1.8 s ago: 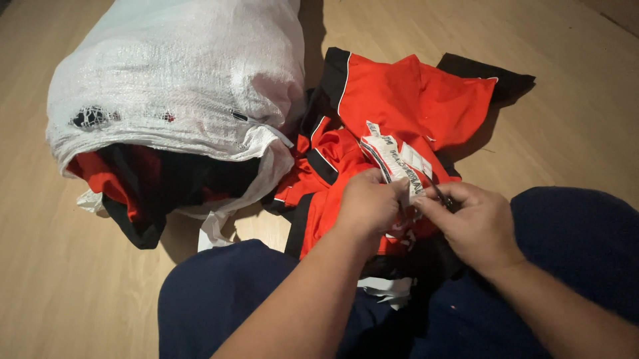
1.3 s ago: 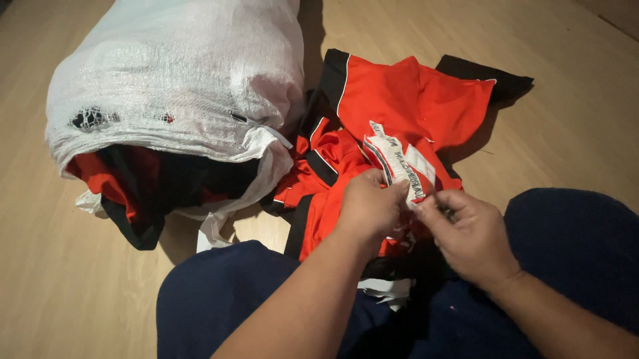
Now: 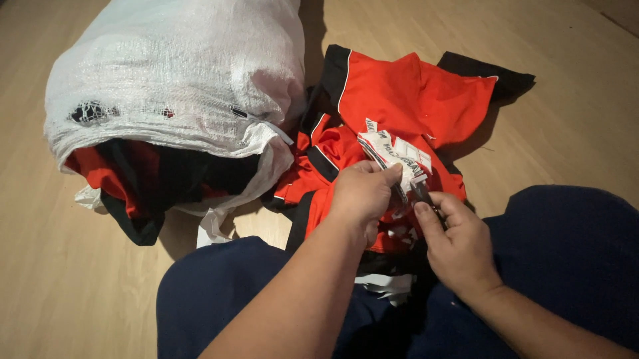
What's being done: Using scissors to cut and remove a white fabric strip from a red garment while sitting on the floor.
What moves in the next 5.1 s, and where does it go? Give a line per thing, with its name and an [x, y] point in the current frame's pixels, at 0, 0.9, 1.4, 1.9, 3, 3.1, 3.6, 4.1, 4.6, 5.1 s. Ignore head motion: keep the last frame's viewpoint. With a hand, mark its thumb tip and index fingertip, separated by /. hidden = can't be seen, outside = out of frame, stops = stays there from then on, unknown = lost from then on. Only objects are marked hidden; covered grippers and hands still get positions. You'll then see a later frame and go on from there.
red and black garment with white strip: [384, 150] [384, 150] [387, 160] [385, 171] stops
small black scissors: [424, 196] [425, 197] [435, 212] [435, 232] [418, 211] [418, 211] [417, 206] [414, 206] [409, 202] [408, 212]
left hand: [401, 165]/[400, 171] [404, 169]/[396, 175] [413, 214]/[407, 217] [386, 243]/[390, 242] [380, 212]/[391, 207] [378, 212]/[389, 208] [380, 209]/[392, 204] [384, 211]/[395, 203] [395, 196]/[401, 192] [395, 198]/[402, 199]
right hand: [422, 207]/[420, 202] [423, 199]/[422, 196] [414, 210]/[419, 219] [417, 242]/[415, 251] [421, 220]/[411, 211] [423, 214]/[411, 207] [425, 205]/[418, 216] [421, 205]/[413, 213] [410, 212]/[407, 214] [409, 226]/[410, 217]

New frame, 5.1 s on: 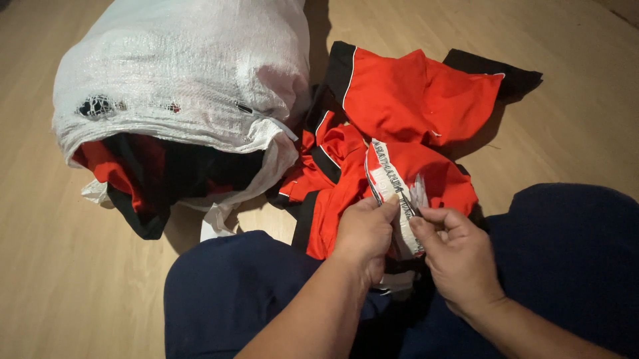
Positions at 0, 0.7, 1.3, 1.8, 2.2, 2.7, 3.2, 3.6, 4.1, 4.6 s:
left hand: [399, 195]/[406, 196] [396, 186]/[406, 194] [400, 185]/[409, 186] [398, 191]/[407, 190] [398, 193]/[407, 190] [385, 169]/[390, 187] [404, 185]/[406, 186] [400, 189]/[402, 189] [395, 182]/[393, 187] [403, 186]/[402, 192]

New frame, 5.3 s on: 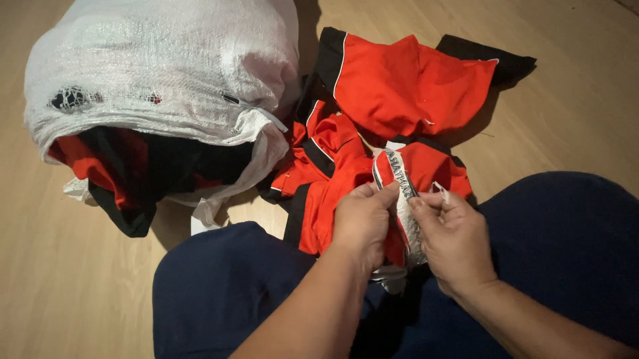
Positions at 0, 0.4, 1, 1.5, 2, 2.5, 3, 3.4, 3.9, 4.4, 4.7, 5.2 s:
small black scissors: [411, 192] [409, 192] [407, 195] [403, 199] [415, 191] [411, 192] [412, 193] [411, 192] [412, 187] [423, 183] [415, 185] [414, 187]
left hand: [398, 179]/[398, 185] [374, 160]/[371, 159] [399, 169]/[390, 162] [384, 173]/[381, 189] [387, 171]/[396, 177] [395, 174]/[399, 179] [394, 175]/[399, 179] [396, 177]/[400, 181] [406, 181]/[409, 186] [396, 185]/[396, 176] [389, 187]/[396, 174] [397, 186]/[404, 175]
right hand: [413, 203]/[412, 201] [402, 201]/[407, 198] [404, 204]/[407, 198] [403, 209]/[403, 205] [415, 206]/[417, 198] [409, 202]/[414, 191] [405, 203]/[414, 191] [409, 201]/[414, 194] [408, 198]/[414, 190] [427, 189]/[427, 188] [422, 197]/[424, 183] [419, 196]/[416, 185]

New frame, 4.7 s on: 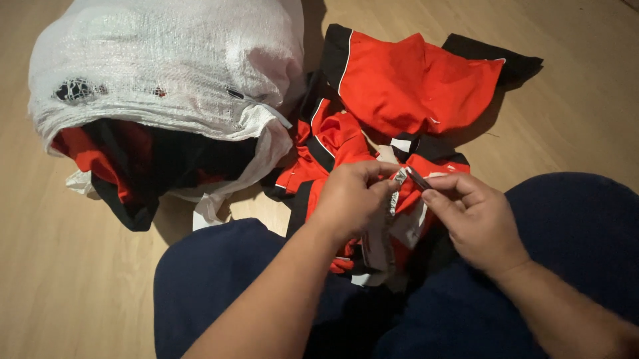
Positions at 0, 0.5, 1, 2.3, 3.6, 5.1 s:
red and black garment with white strip: [381, 162] [382, 158] [382, 157] [387, 148] [389, 137] [387, 136]
small black scissors: [420, 182] [420, 185] [422, 184] [448, 181] [443, 212] [433, 218]
left hand: [395, 185]/[402, 172] [403, 183]/[410, 173] [404, 177]/[410, 178] [399, 182]/[400, 185] [387, 142]/[392, 157] [411, 173]/[414, 148]
right hand: [428, 195]/[430, 181] [425, 194]/[422, 183] [428, 196]/[427, 186] [431, 188]/[435, 182] [444, 197]/[420, 205] [437, 202]/[417, 220]

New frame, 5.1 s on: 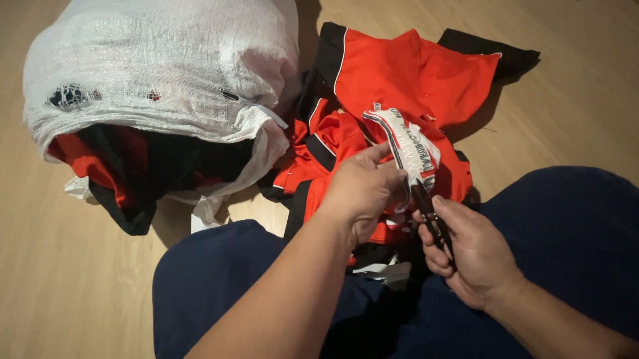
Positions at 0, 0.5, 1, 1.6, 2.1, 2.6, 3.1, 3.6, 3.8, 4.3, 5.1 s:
left hand: [408, 171]/[411, 145] [418, 172]/[419, 148] [416, 179]/[395, 141] [412, 174]/[365, 141] [411, 174]/[360, 136] [419, 173]/[365, 137] [417, 172]/[363, 131] [409, 184]/[369, 129] [413, 183]/[372, 132] [418, 183]/[374, 135] [413, 189]/[381, 126]
right hand: [435, 199]/[415, 218] [432, 198]/[421, 214] [444, 195]/[420, 216] [441, 196]/[418, 221] [437, 194]/[419, 218] [443, 191]/[423, 210] [443, 190]/[426, 214] [436, 191]/[427, 213] [434, 192]/[430, 214] [444, 188]/[429, 205] [441, 190]/[430, 212]

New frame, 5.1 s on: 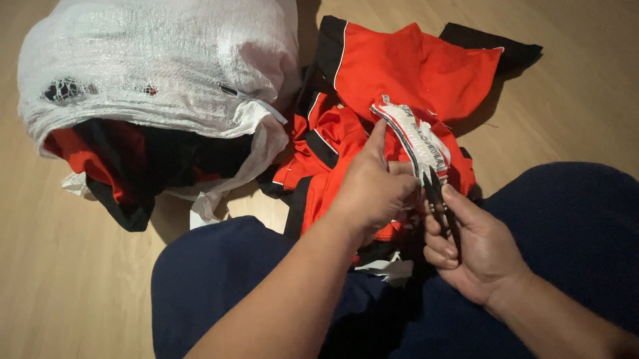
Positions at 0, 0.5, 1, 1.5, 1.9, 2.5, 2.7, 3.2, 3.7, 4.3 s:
left hand: [414, 185]/[381, 122] [414, 161]/[368, 125] [414, 175]/[376, 131] [409, 157]/[368, 129] [411, 161]/[375, 122] [411, 162]/[403, 131] [405, 163]/[366, 128] [409, 164]/[376, 121] [412, 164]/[408, 134] [414, 177]/[372, 125]

